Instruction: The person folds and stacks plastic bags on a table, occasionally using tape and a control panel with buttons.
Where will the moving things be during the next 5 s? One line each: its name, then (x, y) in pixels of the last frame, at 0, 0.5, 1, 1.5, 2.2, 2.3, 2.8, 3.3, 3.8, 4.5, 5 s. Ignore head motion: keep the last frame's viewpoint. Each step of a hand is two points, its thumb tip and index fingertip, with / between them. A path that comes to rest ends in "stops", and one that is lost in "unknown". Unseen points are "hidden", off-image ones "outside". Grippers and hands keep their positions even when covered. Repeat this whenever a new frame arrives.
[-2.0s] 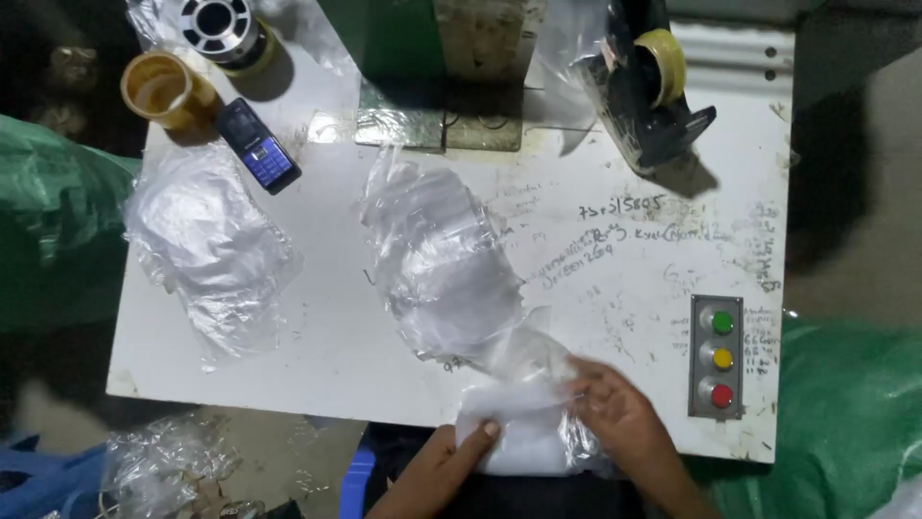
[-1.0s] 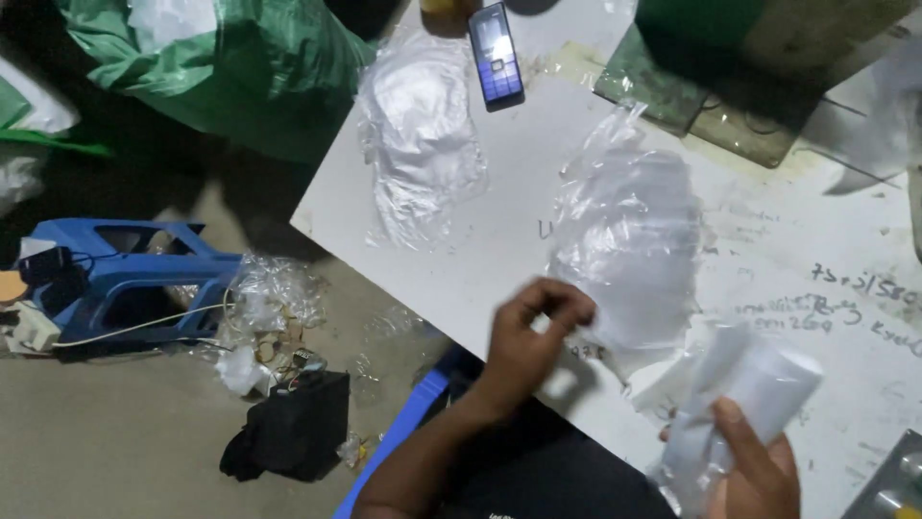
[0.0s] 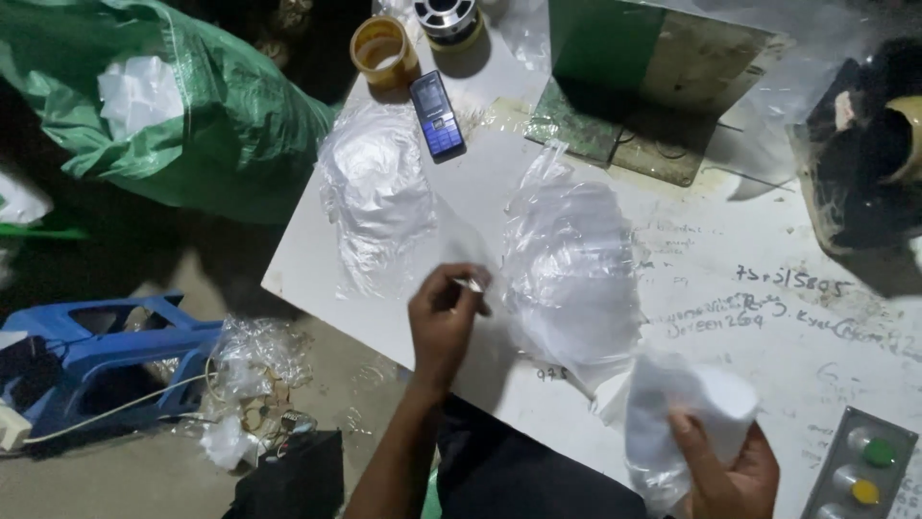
folded bundle of white plastic bags: (689, 418) (683, 421) (707, 467) (716, 484) (705, 395) (707, 404) (807, 406) (773, 400) (745, 414) (689, 412) (669, 436)
clear plastic wrapper bag: (461, 252) (623, 377) (666, 359) (672, 361) (699, 379) (706, 389) (807, 406) (773, 400) (745, 414) (689, 412) (669, 436)
left hand: (480, 282)/(483, 277) (638, 355)/(628, 375) (711, 416)/(715, 396) (731, 435)/(729, 417) (758, 460)/(770, 459) (772, 503)/(774, 482) (759, 424)/(771, 408) (759, 433)/(797, 413) (725, 370)/(751, 339) (686, 365)/(692, 348) (672, 402)/(670, 396)
right hand: (678, 417)/(701, 395) (684, 418)/(694, 402) (703, 417)/(720, 397) (698, 441)/(704, 426) (691, 486)/(685, 483) (699, 482)/(690, 479) (878, 452)/(867, 431) (823, 430)/(831, 416) (701, 423)/(793, 413) (659, 470)/(667, 422) (693, 435)/(699, 411)

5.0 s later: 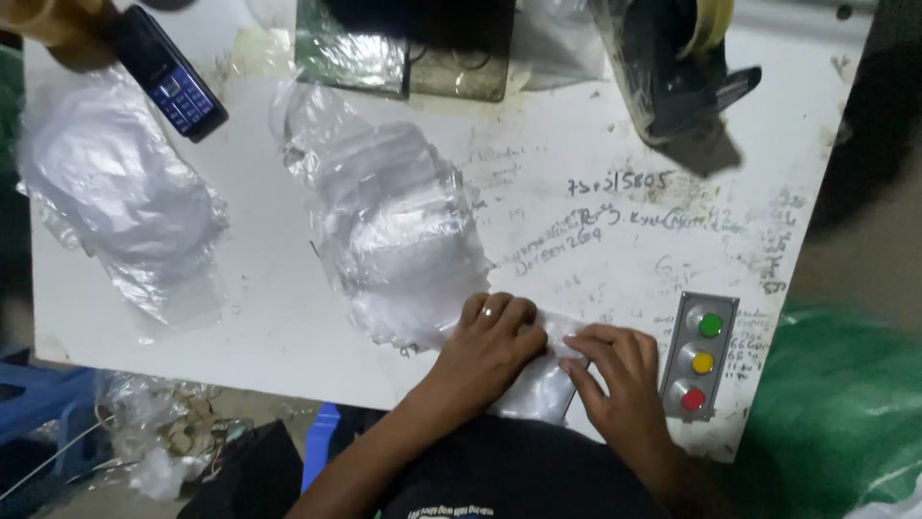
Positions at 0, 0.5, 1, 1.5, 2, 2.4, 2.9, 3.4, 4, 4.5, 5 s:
folded bundle of white plastic bags: (540, 375) (538, 374) (535, 374) (553, 382) (569, 311) (573, 313) (630, 411) hidden hidden hidden hidden
stack of translucent plastic bags: (396, 228) (396, 228) (396, 228) (396, 228) (396, 228) (396, 228) (396, 228) (396, 228) (458, 359) (507, 426) (499, 408)
crumpled clear plastic bag: hidden hidden hidden hidden (541, 389) (541, 389) (541, 389) (541, 389) (701, 341) hidden hidden
clear plastic wrapper bag: (540, 375) (538, 374) (535, 374) (553, 382) (569, 311) (573, 313) (630, 411) hidden hidden hidden hidden
piece of clear tape: hidden hidden hidden hidden (744, 87) (698, 224) hidden hidden hidden hidden hidden
left hand: (538, 342)/(533, 338) (532, 337)/(519, 335) (527, 334)/(518, 333) (551, 339)/(548, 335) (589, 334)/(582, 339) (608, 342)/(594, 354) (615, 394)/(597, 382) (349, 281)/(301, 254) (426, 370)/(418, 349) (475, 500)/(473, 437) (467, 397)/(442, 424)
right hand: (563, 364)/(566, 339) (549, 367)/(557, 330) (554, 359)/(553, 340) (639, 288)/(646, 268) (774, 65)/(787, 105) (701, 235)/(699, 281) (617, 408)/(624, 380) (717, 452)/(750, 435) (701, 348)/(716, 344) (551, 509)/(557, 411) (491, 447)/(495, 395)

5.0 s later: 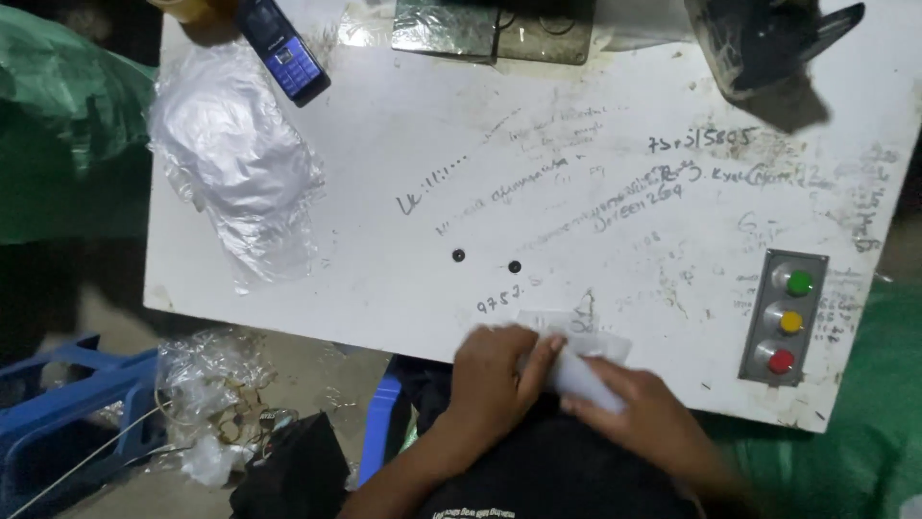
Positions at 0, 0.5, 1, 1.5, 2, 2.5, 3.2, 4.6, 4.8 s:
stack of translucent plastic bags: (576, 368) (587, 339) (639, 322) (613, 328) (610, 313) (612, 311) (571, 330) (573, 270) (564, 305)
clear plastic wrapper bag: hidden hidden (247, 147) (317, 172) (504, 289) (538, 294) (533, 284) (573, 270) (564, 305)
left hand: (556, 340)/(527, 371) (546, 354)/(563, 313) (283, 161)/(281, 166) (350, 200)/(358, 206) (488, 254)/(492, 276) (512, 267)/(518, 296) (586, 323)/(570, 319) (570, 301)/(574, 256) (561, 276)/(569, 245)
right hand: (567, 407)/(569, 359) (568, 349)/(573, 312) (612, 322)/(623, 302) (591, 324)/(608, 309) (584, 313)/(602, 291) (584, 316)/(598, 281) (595, 328)/(579, 279) (583, 292)/(596, 270) (595, 287)/(583, 252)

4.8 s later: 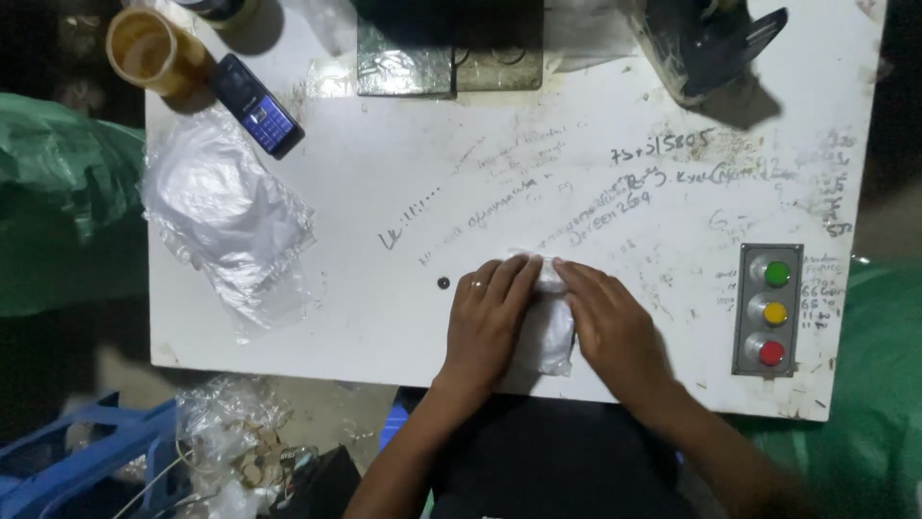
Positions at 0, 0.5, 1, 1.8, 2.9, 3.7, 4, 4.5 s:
stack of translucent plastic bags: (542, 317) (557, 350) (556, 354) (559, 357) (526, 271) (705, 246) stops
loose stack of translucent plastic bags: hidden hidden hidden hidden hidden outside outside (641, 32)
clear plastic wrapper bag: (542, 317) (560, 347) (558, 347) (566, 353) (532, 273) hidden hidden hidden
left hand: (535, 289)/(538, 259) (561, 330)/(550, 297) (546, 323)/(536, 317) (554, 333)/(541, 330) (570, 307)/(564, 315) (326, 65)/(342, 76) outside outside
right hand: (568, 295)/(552, 264) (583, 330)/(577, 309) (564, 322)/(562, 310) (586, 317)/(580, 301) (575, 285)/(586, 315) (644, 133)/(675, 100) outside (615, 92)/(629, 71)

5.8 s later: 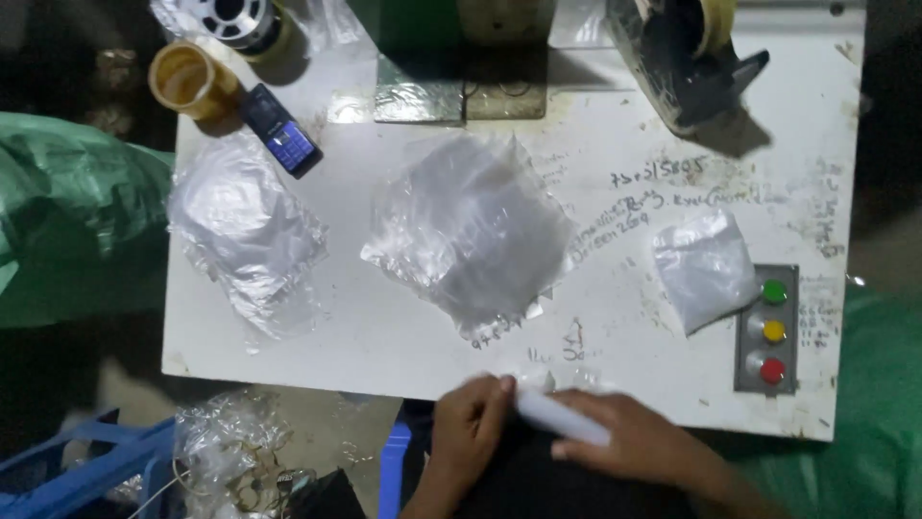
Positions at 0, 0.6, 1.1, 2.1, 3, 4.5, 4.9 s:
bundle of white plastic bags: (559, 414) (588, 337) (612, 313) (524, 360) (600, 376) (628, 333) (678, 300)
clear plastic wrapper bag: hidden hidden (241, 211) (489, 356) (560, 310) (602, 324) (670, 301)
left hand: (507, 383)/(498, 418) (454, 321)/(456, 327) (271, 219)/(277, 229) (501, 351)/(496, 341) (592, 322)/(584, 323) (685, 409)/(680, 398) (641, 333)/(649, 309)
right hand: (554, 452)/(541, 399) (575, 336)/(578, 310) (601, 318)/(613, 292) (525, 367)/(523, 337) (587, 378)/(574, 335) (609, 388)/(613, 402) (699, 322)/(713, 301)

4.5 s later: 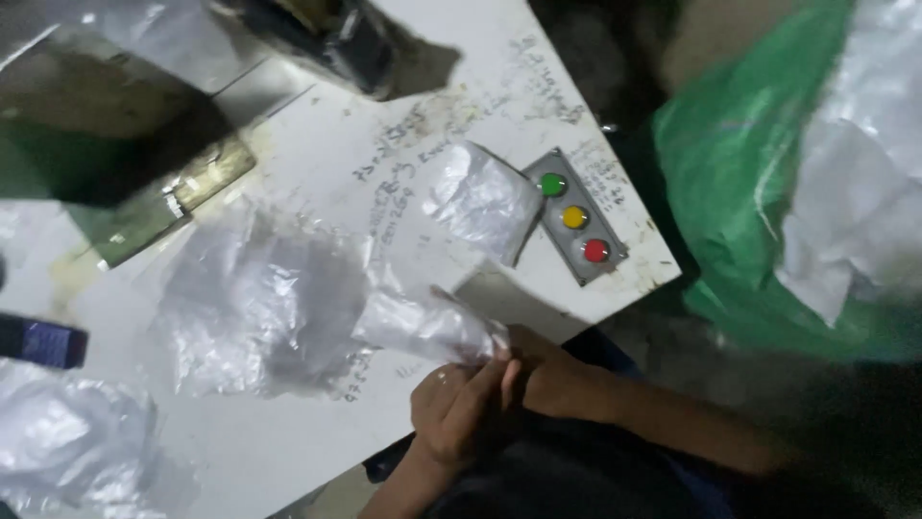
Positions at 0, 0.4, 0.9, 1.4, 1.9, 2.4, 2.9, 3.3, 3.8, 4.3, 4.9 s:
bundle of white plastic bags: (435, 329) (467, 268) (441, 301) (449, 309) (420, 282) (433, 309) (440, 339) (454, 299) (438, 307) (462, 343) (452, 336)
clear plastic wrapper bag: (425, 326) (467, 268) (441, 301) (444, 296) (420, 282) (433, 309) (440, 339) (454, 299) (438, 307) (462, 343) (452, 336)
left hand: (517, 364)/(507, 358) (451, 317)/(440, 295) (441, 288)/(420, 260) (426, 282)/(411, 277) (467, 340)/(464, 346) (427, 318)/(417, 311) (480, 338)/(468, 340) (439, 321)/(414, 297) (426, 287)/(395, 250) (445, 316)/(428, 304) (427, 316)/(418, 314)
right hand: (482, 366)/(488, 378) (507, 266)/(511, 236) (454, 270)/(442, 225) (471, 366)/(455, 314) (487, 296)/(455, 258) (514, 305)/(472, 288) (504, 306)/(482, 288) (509, 262)/(517, 230) (439, 323)/(432, 276) (472, 322)/(461, 298) (460, 294)/(451, 270)

